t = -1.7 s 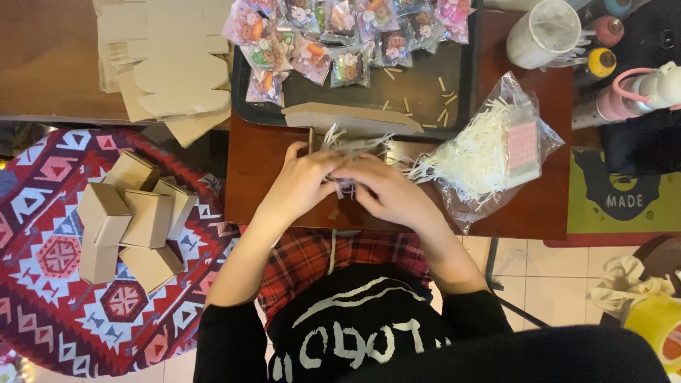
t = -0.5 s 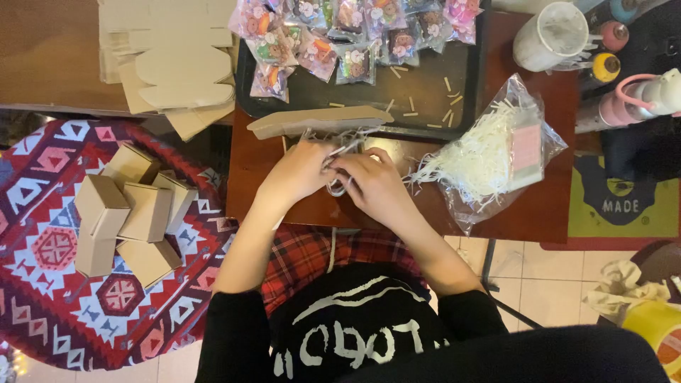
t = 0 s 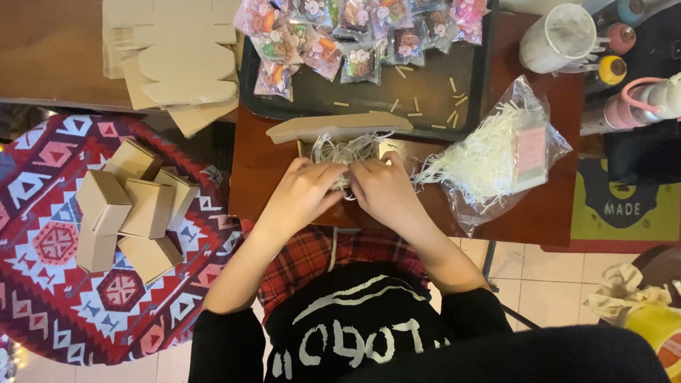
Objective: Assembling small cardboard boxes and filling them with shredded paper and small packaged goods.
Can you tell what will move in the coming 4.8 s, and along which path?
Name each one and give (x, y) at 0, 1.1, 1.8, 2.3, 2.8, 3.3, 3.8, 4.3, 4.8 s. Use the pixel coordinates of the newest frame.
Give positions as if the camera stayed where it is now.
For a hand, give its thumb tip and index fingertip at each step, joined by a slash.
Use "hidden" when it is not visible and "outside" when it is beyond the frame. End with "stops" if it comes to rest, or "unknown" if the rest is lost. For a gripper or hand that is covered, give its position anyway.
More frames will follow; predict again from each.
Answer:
clear plastic bag of shredded paper: (498, 155) (498, 155) (498, 155) (498, 155) (512, 153) (511, 147) (501, 145) (505, 147) (510, 146)
left hand: (341, 200)/(343, 169) (343, 166)/(331, 150) (331, 165)/(335, 152) (330, 167)/(329, 157) (374, 182)/(379, 159) (393, 187)/(398, 172) (434, 198)/(441, 170) (441, 208)/(448, 182) (442, 207)/(443, 175)
right hand: (356, 178)/(353, 168) (384, 164)/(391, 148) (358, 167)/(355, 165) (360, 174)/(351, 164) (454, 173)/(457, 154) (462, 177)/(458, 157) (458, 178)/(465, 134) (454, 192)/(475, 134) (453, 171)/(462, 135)

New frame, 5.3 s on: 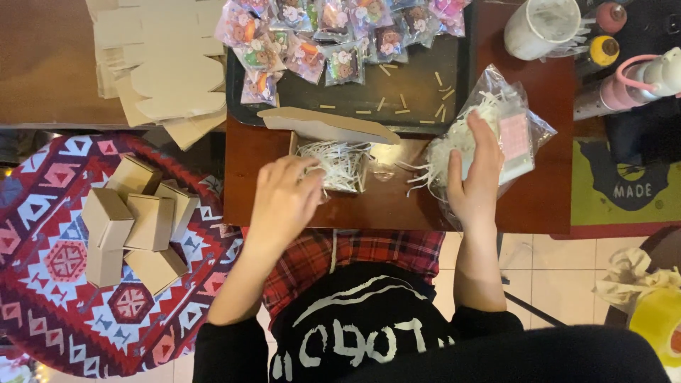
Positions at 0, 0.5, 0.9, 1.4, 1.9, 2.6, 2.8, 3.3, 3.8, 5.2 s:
bunch of white shredded paper: (334, 166) (343, 158) (339, 157) (335, 156) (335, 160) (342, 160) (342, 161) (341, 163) (342, 162) (314, 154)
left hand: (324, 184)/(326, 177) (326, 166)/(330, 153) (311, 176)/(313, 169) (330, 172)/(330, 171) (321, 167)/(328, 154) (330, 166)/(332, 157) (333, 164)/(334, 153) (335, 166)/(334, 156) (335, 162)/(330, 158) (305, 169)/(310, 154)
right hand: (455, 152)/(468, 121) (338, 191)/(337, 179) (334, 188)/(333, 178) (355, 171)/(354, 149) (350, 175)/(345, 151) (381, 150)/(384, 138) (378, 141)/(386, 130) (377, 142)/(381, 127) (377, 140)/(377, 138) (348, 162)/(337, 157)

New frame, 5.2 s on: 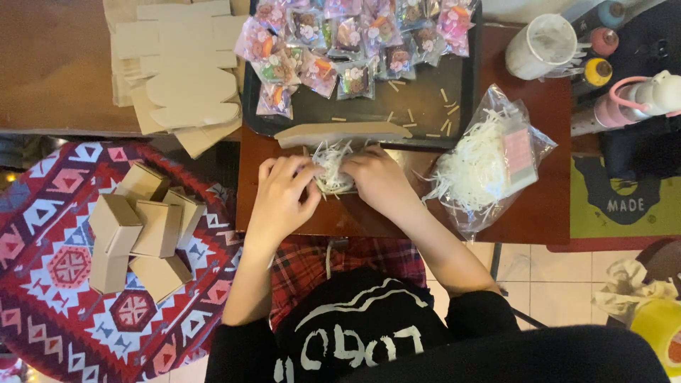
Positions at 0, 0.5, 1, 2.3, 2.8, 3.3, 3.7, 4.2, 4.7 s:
brown cardboard box with hinged lid: (340, 163) (340, 169) (340, 169) (340, 169) (356, 171) (372, 182) (362, 172) stops
bunch of white shredded paper: (334, 168) (366, 187) stops
clear packet with brown and green charms: (355, 81) (355, 81) (350, 86) (336, 160) (329, 177) (332, 181) (325, 175) (345, 195) (335, 179)
left hand: (316, 181)/(322, 167) (319, 172)/(319, 162) (279, 96)/(259, 71) (316, 149)/(311, 149) (315, 162)/(314, 162) (322, 164)/(321, 160) (315, 160)/(313, 159) (343, 182)/(340, 179) (325, 166)/(324, 164)
right hand: (356, 175)/(346, 170) (418, 146)/(410, 138) (358, 92)/(361, 66) (359, 152)/(359, 139) (373, 129)/(386, 109) (342, 109)/(355, 110) (351, 99)/(366, 95) (359, 84)/(372, 85) (352, 106)/(357, 103)

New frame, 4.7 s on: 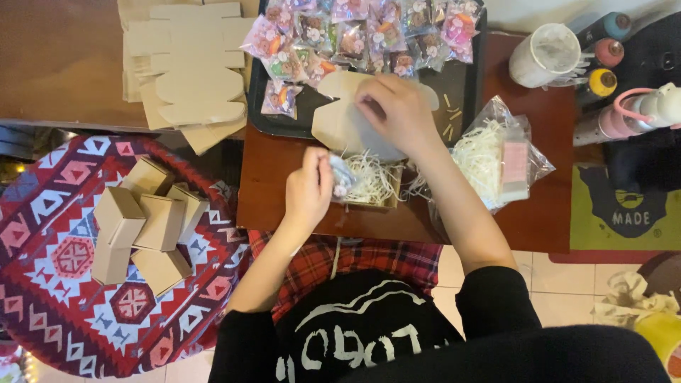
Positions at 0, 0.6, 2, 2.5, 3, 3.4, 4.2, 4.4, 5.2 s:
brown cardboard box with hinged lid: (365, 168) (359, 172) (361, 160) (356, 156) (356, 156) (361, 163) (366, 168) stops
clear packet with brown and green charms: (339, 176) (347, 169) stops
purple packet with carrot charm: (281, 98) (281, 98) (281, 98) (282, 98) (271, 117) (376, 171) (381, 178) stops
pink packet with green charm: (285, 65) (285, 65) (285, 65) (285, 65) (285, 65) (285, 65) (285, 65) (285, 65) (312, 130)
left hand: (331, 163)/(329, 161) (337, 157)/(330, 155) (342, 172)/(347, 154) (294, 112)/(263, 89) (275, 132)/(261, 108) (365, 188)/(375, 154) (366, 188)/(367, 175) (333, 149)/(322, 146) (300, 147)/(294, 115)
right hand: (359, 105)/(364, 101) (354, 172)/(351, 152) (382, 128)/(381, 121) (364, 136)/(363, 131) (366, 136)/(363, 130) (394, 129)/(387, 122) (392, 148)/(388, 140) (388, 151)/(383, 143) (373, 161)/(368, 147)

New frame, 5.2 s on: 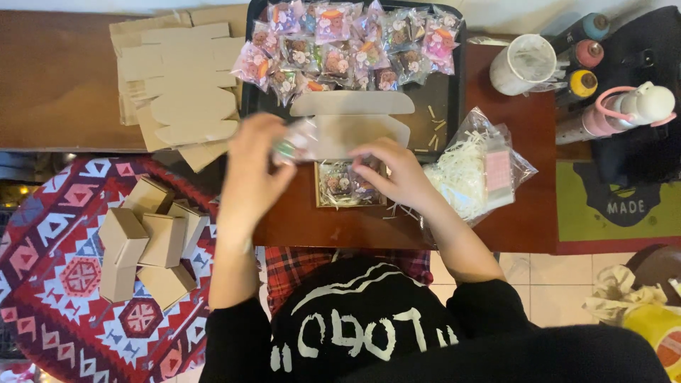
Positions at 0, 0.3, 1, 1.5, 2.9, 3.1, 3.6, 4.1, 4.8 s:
pink packet with green charm: (295, 144) (338, 178) (339, 187) (340, 186) (341, 184) (343, 189) stops
pink packet with carrot charm: (253, 65) (253, 65) (253, 65) (253, 65) (253, 65) (257, 68) (268, 88) (354, 171) (376, 180)
left hand: (287, 159)/(278, 128) (336, 194)/(335, 152) (341, 168)/(339, 160) (336, 196)/(339, 173) (270, 98)/(258, 87) (247, 74)/(227, 61) (252, 90)/(246, 84) (342, 155)/(345, 150) (352, 175)/(352, 167)
right hand: (359, 168)/(354, 154) (361, 164)/(359, 155) (355, 193)/(356, 182) (350, 196)/(354, 182) (350, 190)/(340, 165) (350, 186)/(342, 165) (365, 173)/(361, 153) (381, 160)/(379, 149) (387, 167)/(381, 159)

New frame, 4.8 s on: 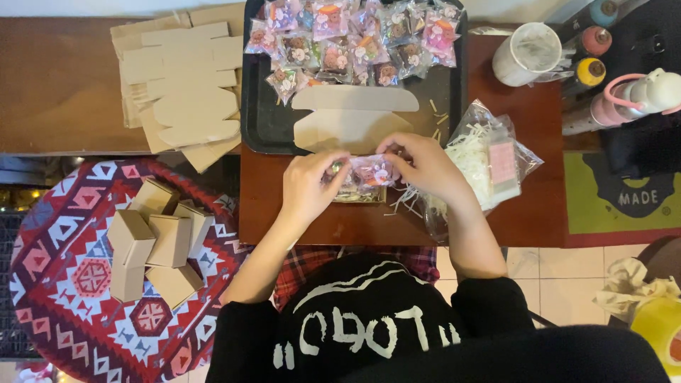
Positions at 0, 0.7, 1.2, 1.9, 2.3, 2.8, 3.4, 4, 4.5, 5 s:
brown cardboard box with hinged lid: (352, 168) (352, 168) (352, 168) (346, 165) (340, 167) (336, 179) (336, 175) (337, 178) (338, 184) (330, 176)
pink packet with carrot charm: (370, 171) (366, 172) (364, 172) (355, 175) (355, 175) (355, 175) hidden hidden hidden hidden
left hand: (349, 168)/(349, 159) (356, 187)/(357, 163) (354, 187)/(353, 166) (302, 139)/(287, 124) (302, 150)/(300, 131) (300, 171)/(299, 159) (293, 185)/(294, 169) (298, 194)/(298, 174) (303, 202)/(309, 170) (306, 178)/(298, 152)
right hand: (385, 158)/(379, 151) (375, 181)/(377, 163) (375, 183)/(382, 162) (381, 132)/(395, 112) (391, 152)/(384, 126) (376, 196)/(360, 153) (368, 187)/(353, 153) (378, 182)/(358, 154) (377, 190)/(354, 159) (369, 170)/(353, 148)

